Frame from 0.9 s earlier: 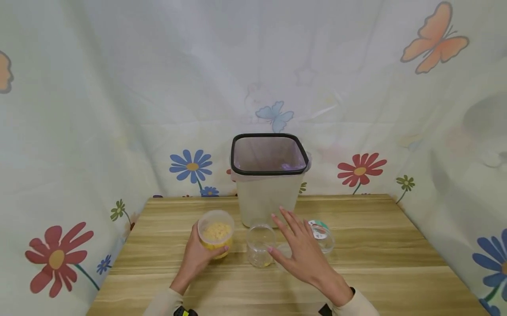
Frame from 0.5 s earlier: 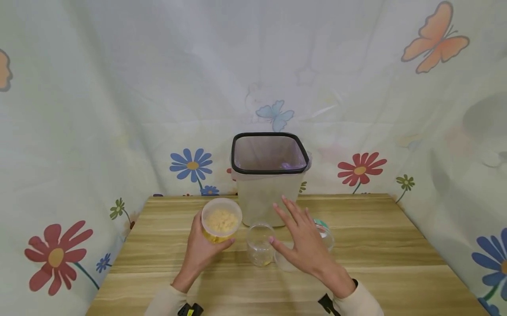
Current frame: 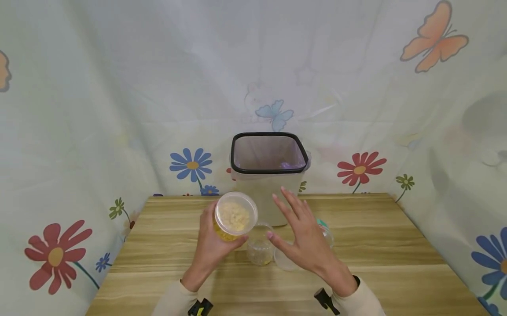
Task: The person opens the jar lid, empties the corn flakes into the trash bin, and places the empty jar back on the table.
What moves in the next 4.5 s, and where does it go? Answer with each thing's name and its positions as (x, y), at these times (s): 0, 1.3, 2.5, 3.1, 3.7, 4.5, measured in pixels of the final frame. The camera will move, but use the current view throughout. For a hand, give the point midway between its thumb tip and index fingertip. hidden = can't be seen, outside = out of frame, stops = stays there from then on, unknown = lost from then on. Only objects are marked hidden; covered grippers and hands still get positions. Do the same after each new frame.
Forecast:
clear plastic jar of corn flakes: (233, 219) (248, 220) (250, 219) (249, 220) (251, 222) (251, 224)
round translucent plastic lid: (236, 213) (265, 218) (269, 219) (268, 220) (269, 222) (270, 224)
left hand: (239, 216) (266, 217) (267, 216) (268, 218) (268, 219) (270, 222)
right hand: (274, 213) (265, 207) (269, 212) (268, 217) (268, 223) (270, 230)

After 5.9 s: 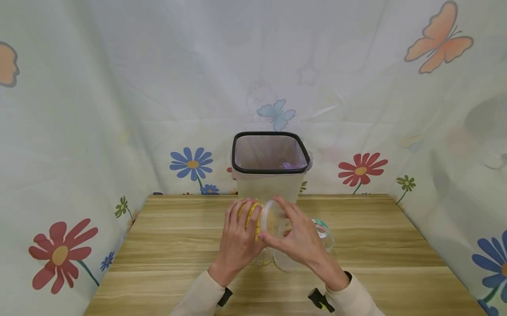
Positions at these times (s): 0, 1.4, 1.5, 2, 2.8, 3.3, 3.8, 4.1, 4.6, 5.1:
right hand: (270, 213) (270, 232) (270, 230) (273, 210) (270, 217) (271, 227) (277, 209) (276, 207) (273, 213) (271, 223)

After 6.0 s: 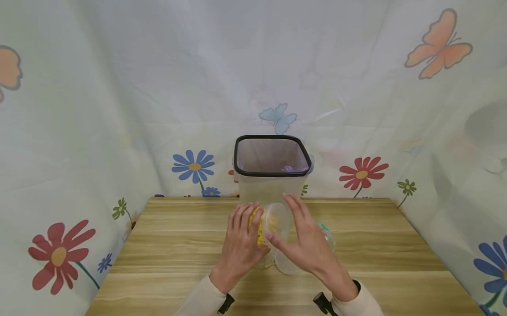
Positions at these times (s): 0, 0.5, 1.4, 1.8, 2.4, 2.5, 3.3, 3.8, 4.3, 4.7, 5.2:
clear plastic jar of corn flakes: (256, 226) (257, 226) (256, 229) (255, 229) (255, 228) (255, 228) (254, 227) (254, 228) (252, 228) (250, 224) (236, 223)
left hand: (271, 225) (273, 226) (274, 229) (271, 227) (269, 226) (270, 226) (269, 226) (273, 229) (266, 223) (257, 220) (241, 219)
right hand: (277, 212) (276, 213) (271, 231) (272, 232) (277, 213) (275, 214) (271, 224) (273, 229) (278, 230) (280, 228) (274, 231)

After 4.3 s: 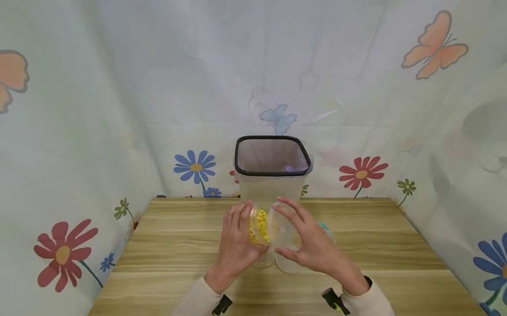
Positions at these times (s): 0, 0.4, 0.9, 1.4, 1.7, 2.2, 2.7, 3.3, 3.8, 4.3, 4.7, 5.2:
clear plastic jar of corn flakes: (253, 226) (250, 222) (236, 221) (214, 222) (203, 221) (187, 223) (185, 225) (186, 225) (188, 226) (188, 227) (188, 223) (197, 212)
round translucent plastic lid: (280, 226) (284, 225) (279, 229) (261, 239) (249, 243) (229, 246) (222, 248) (222, 252) (223, 255) stops
left hand: (266, 221) (257, 218) (242, 217) (221, 218) (209, 219) (194, 222) (191, 223) (193, 223) (194, 224) (193, 224) (194, 221) (203, 211)
right hand: (278, 227) (280, 225) (274, 228) (256, 237) (243, 242) (226, 245) (219, 249) (220, 250) (220, 253) (218, 252) (218, 248) (228, 236)

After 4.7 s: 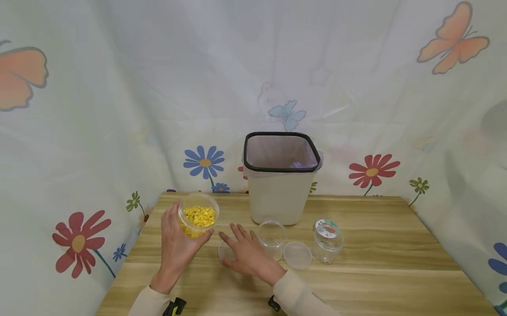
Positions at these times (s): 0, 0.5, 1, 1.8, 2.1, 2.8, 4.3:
clear plastic jar of corn flakes: (197, 217) (206, 207) (215, 199) (231, 184) (236, 175) (240, 160) (244, 144)
left hand: (203, 215) (211, 205) (221, 198) (236, 182) (241, 174) (244, 159) (248, 143)
right hand: (225, 243) (236, 231) (256, 213) (294, 178) (303, 166) (313, 151) (316, 150)

